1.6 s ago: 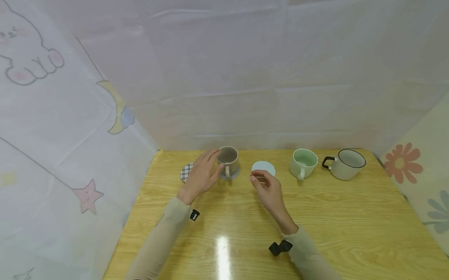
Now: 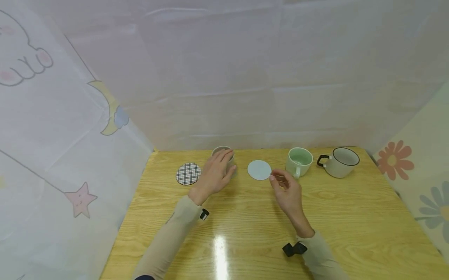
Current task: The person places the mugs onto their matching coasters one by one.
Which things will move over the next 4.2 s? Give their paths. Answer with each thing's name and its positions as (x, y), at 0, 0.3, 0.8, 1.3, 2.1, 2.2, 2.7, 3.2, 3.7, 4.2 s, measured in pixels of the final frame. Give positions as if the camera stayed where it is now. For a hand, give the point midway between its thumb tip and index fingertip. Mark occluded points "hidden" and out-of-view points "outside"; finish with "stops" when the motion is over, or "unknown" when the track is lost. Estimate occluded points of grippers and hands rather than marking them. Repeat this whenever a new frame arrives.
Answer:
left hand: (240, 159) (243, 159) (248, 160) (252, 162) (255, 162) (255, 162) (258, 162) (258, 163) stops
right hand: (277, 175) (280, 175) (282, 171) (288, 171) (299, 170) (301, 171) (305, 171) (307, 172) stops

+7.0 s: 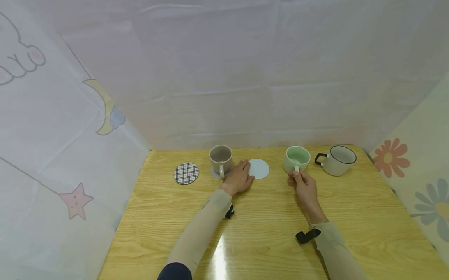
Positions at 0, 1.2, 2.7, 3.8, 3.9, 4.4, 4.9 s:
light green mug: (297, 160) (298, 161) (287, 160) (277, 160) (277, 160) (274, 161) (272, 160)
right hand: (298, 174) (300, 175) (290, 175) (281, 175) (281, 175) (278, 176) (276, 175)

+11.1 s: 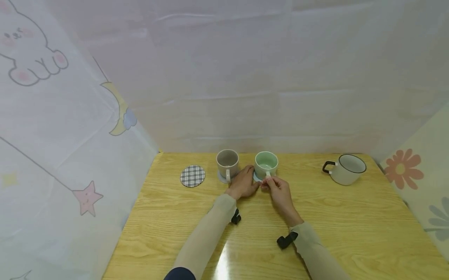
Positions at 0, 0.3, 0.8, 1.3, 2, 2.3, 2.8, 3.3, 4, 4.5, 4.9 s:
left hand: (262, 175) (262, 177) (260, 181) (260, 184) (259, 186) (259, 187) (247, 180) (228, 175) (206, 173) (200, 174) (196, 175)
right hand: (270, 179) (270, 179) (271, 179) (277, 179) (290, 183) (294, 182) (305, 186) (314, 186) (324, 184) (330, 180) (334, 178)

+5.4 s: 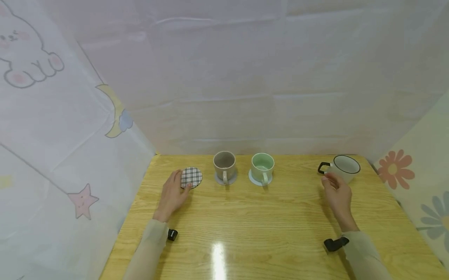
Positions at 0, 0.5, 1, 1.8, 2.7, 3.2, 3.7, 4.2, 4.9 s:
right hand: (331, 175) (331, 171) (329, 169) (325, 166) (325, 169) (332, 176) (336, 181) (341, 185) (341, 189)

